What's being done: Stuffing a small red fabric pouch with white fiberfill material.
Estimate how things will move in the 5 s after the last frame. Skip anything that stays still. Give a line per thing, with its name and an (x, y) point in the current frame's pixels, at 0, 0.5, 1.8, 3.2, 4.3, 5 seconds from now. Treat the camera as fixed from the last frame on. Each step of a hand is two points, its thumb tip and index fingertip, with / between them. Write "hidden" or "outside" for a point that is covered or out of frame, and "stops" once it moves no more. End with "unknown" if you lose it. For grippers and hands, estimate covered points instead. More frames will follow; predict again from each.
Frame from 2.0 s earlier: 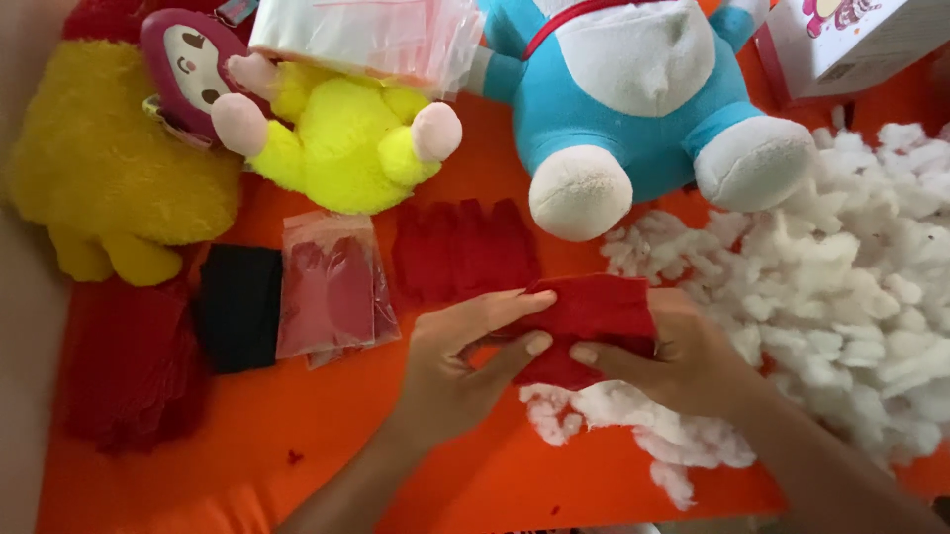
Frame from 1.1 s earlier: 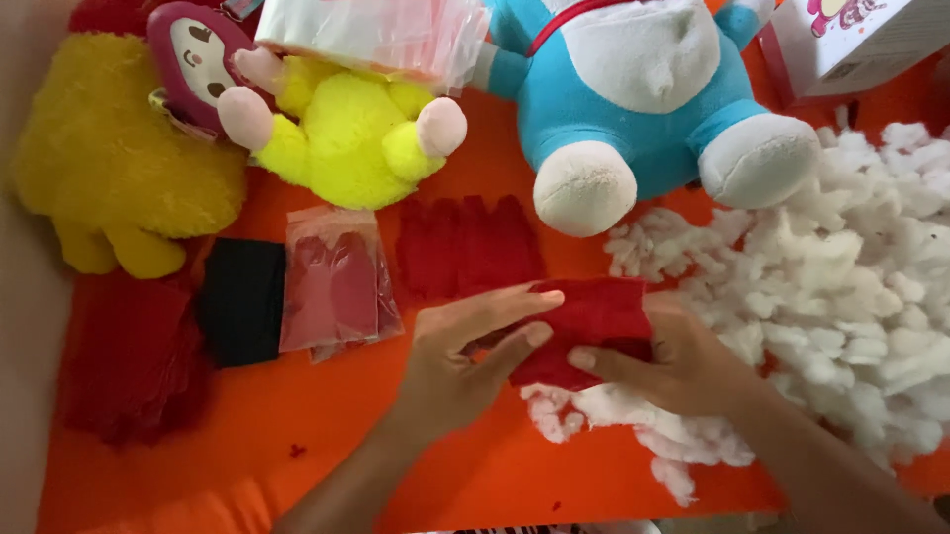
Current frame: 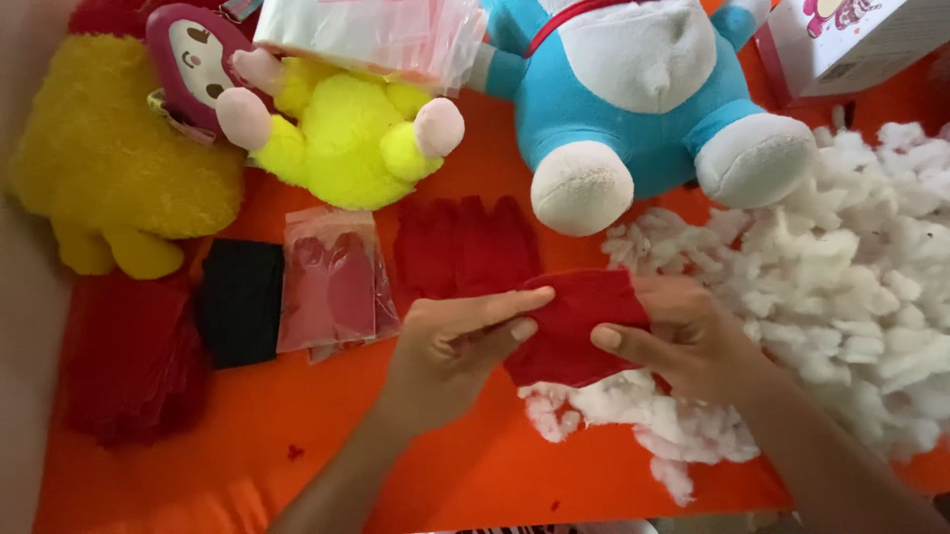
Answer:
small red fabric pouch: (576, 326) (554, 350) (567, 366) (568, 363) (556, 334) (541, 347)
small white fiberfill tuft: hidden hidden hidden (595, 289) (614, 317) (575, 329)
left hand: (527, 319)/(549, 292) (550, 353)/(554, 290) (564, 349)/(567, 334) (555, 343)/(557, 344) (537, 319)/(518, 338) (551, 338)/(543, 313)
right hand: (583, 337)/(610, 365) (585, 356)/(614, 367) (600, 330)/(577, 312) (606, 299)/(608, 285) (613, 310)/(600, 306) (587, 346)/(571, 329)

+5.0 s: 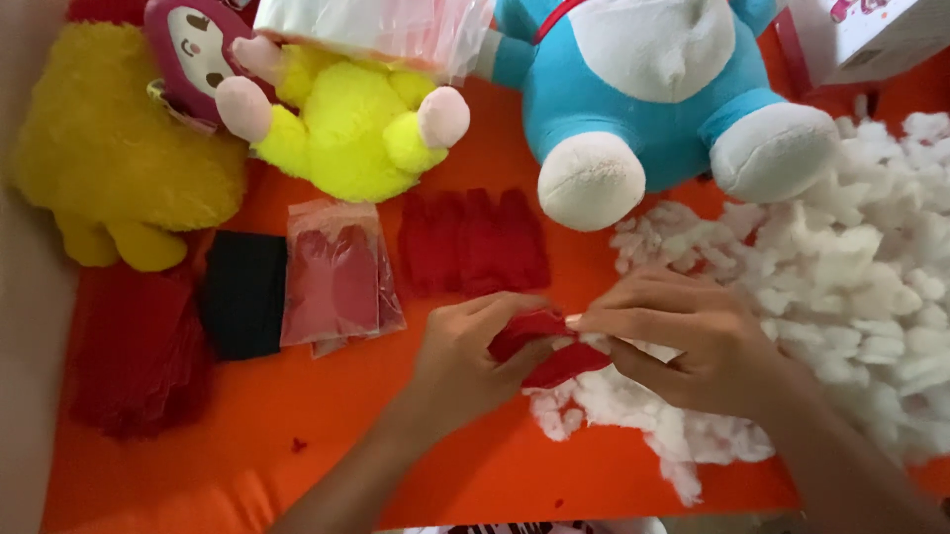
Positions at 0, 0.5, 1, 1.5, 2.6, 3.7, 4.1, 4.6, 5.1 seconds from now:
small red fabric pouch: (546, 346) (546, 353) (546, 363) (543, 364) (547, 351) (587, 313) (602, 313) (599, 340) (594, 324)
left hand: (557, 336)/(549, 310) (552, 341)/(545, 320) (559, 346)/(549, 325) (563, 358)/(557, 324) (567, 359)/(555, 297) (538, 323)/(552, 302) (547, 323)/(550, 288) (563, 338)/(569, 312) (546, 323)/(551, 291)
right hand: (594, 344)/(578, 328) (592, 351)/(576, 330) (591, 344)/(579, 321) (585, 360)/(577, 353) (587, 359)/(590, 351) (600, 336)/(605, 340) (605, 341)/(627, 364) (583, 357)/(610, 377) (576, 361)/(599, 372)

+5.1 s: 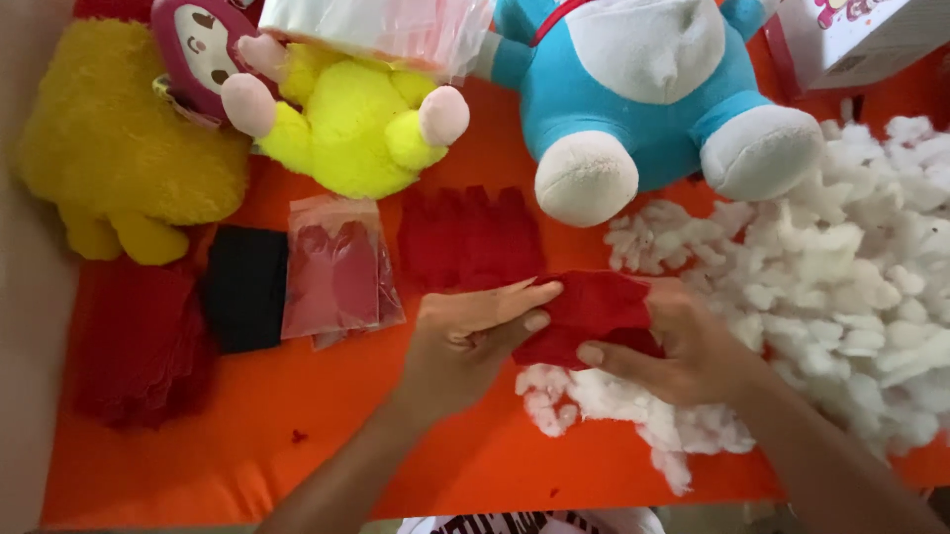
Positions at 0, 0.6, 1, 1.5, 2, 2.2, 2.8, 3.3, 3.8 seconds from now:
small red fabric pouch: (588, 317) (567, 315) (564, 320) (569, 325) (576, 334) (577, 334) (577, 330) (550, 313) (526, 295)
left hand: (542, 317)/(547, 287) (522, 305)/(530, 276) (530, 312)/(538, 284) (528, 322)/(534, 287) (539, 325)/(550, 293) (531, 327)/(546, 297) (544, 322)/(556, 288) (529, 299)/(516, 224) (513, 311)/(503, 280)
right hand: (571, 353)/(593, 364) (569, 352)/(587, 369) (559, 365)/(588, 371) (559, 367)/(581, 373) (564, 387)/(573, 385) (568, 379)/(576, 377) (557, 372)/(575, 376) (584, 321)/(627, 358) (630, 287)/(580, 275)

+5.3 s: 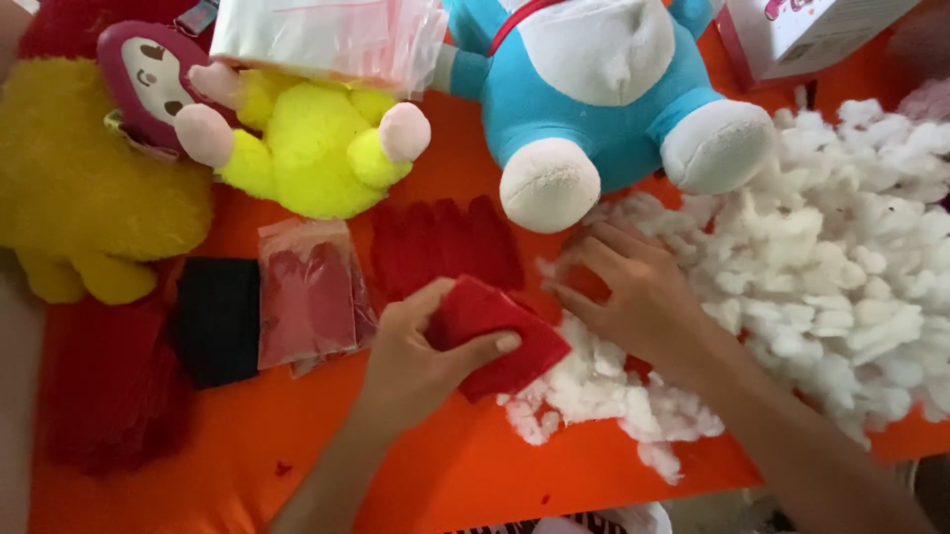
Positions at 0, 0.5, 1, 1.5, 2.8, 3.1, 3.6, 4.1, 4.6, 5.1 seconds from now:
small red fabric pouch: (494, 335) (507, 351) stops
small white fiberfill tuft: (551, 274) (552, 294) (557, 295) (566, 304) (566, 269) (571, 287) (591, 274) (585, 283) (590, 261) (585, 280)
left hand: (513, 336)/(498, 313) (516, 342)/(512, 334) (507, 327)/(510, 319) (507, 325)/(509, 319) (506, 328)/(509, 321) (506, 331)/(508, 315) (504, 330)/(510, 313) (501, 328)/(509, 327) (504, 330)/(505, 326) (510, 330)/(514, 323)
right hand: (546, 280)/(554, 262) (566, 296)/(549, 284) (568, 301)/(555, 289) (581, 309)/(561, 299) (578, 280)/(558, 268) (576, 292)/(569, 281) (596, 293)/(587, 270) (585, 284)/(578, 271) (589, 276)/(573, 239) (589, 287)/(566, 277)

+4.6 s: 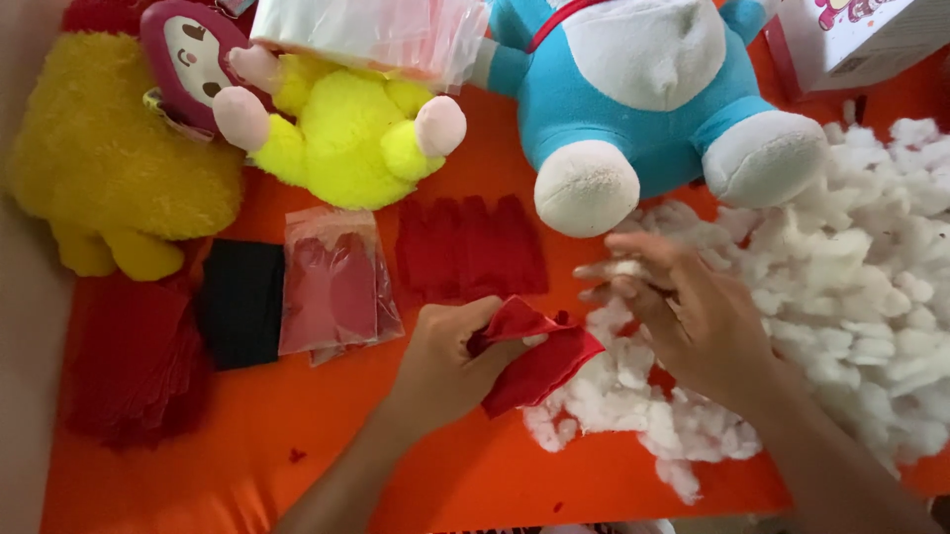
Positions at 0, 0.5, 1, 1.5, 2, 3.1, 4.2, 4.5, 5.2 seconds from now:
small red fabric pouch: (534, 353) (536, 353) (534, 353) (533, 349) (546, 361) (539, 359) (565, 307) (571, 315) (574, 330)
small white fiberfill tuft: (625, 270) (619, 289) (604, 301) (605, 296) (586, 318) hidden hidden hidden hidden
left hand: (529, 333)/(529, 329) (536, 335)/(540, 327) (533, 334)/(536, 323) (523, 328)/(537, 334) (528, 340)/(541, 331) (550, 350)/(552, 325) (543, 344)/(555, 302) (541, 347)/(561, 302) (548, 358)/(571, 323)
right hand: (624, 285)/(608, 246) (623, 297)/(599, 285) (600, 305)/(605, 300) (617, 302)/(593, 276) (591, 332)/(583, 314) (576, 378)/(564, 342) (594, 346)/(574, 317) (585, 358)/(564, 335) (577, 393)/(553, 353)

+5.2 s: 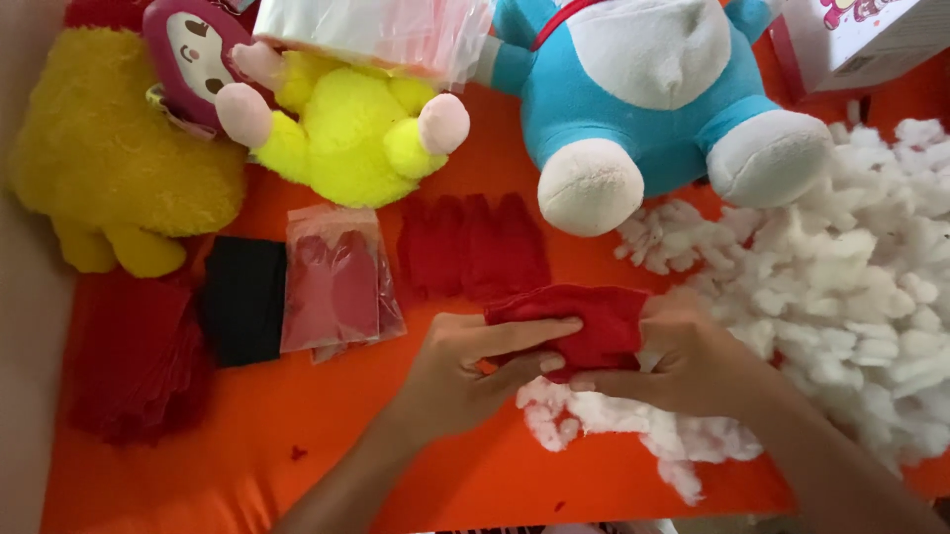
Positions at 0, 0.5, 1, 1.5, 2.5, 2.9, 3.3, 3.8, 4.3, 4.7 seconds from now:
small red fabric pouch: (576, 329) (574, 312) (578, 324) (583, 330) (587, 325) (590, 320) (588, 320) (589, 325) (575, 337) (534, 302)
left hand: (550, 358)/(573, 323) (549, 356)/(563, 308) (558, 367)/(576, 319) (546, 367)/(589, 316) (554, 363)/(584, 311) (558, 364)/(585, 312) (556, 361)/(582, 308) (554, 359)/(584, 311) (561, 353)/(547, 259) (507, 307)/(504, 264)
right hand: (579, 393)/(555, 352) (588, 375)/(574, 324) (572, 389)/(555, 361) (592, 374)/(601, 379) (595, 379)/(566, 341) (598, 380)/(575, 352) (586, 376)/(576, 352) (588, 385)/(578, 366) (595, 377)/(593, 373) (686, 276)/(639, 270)

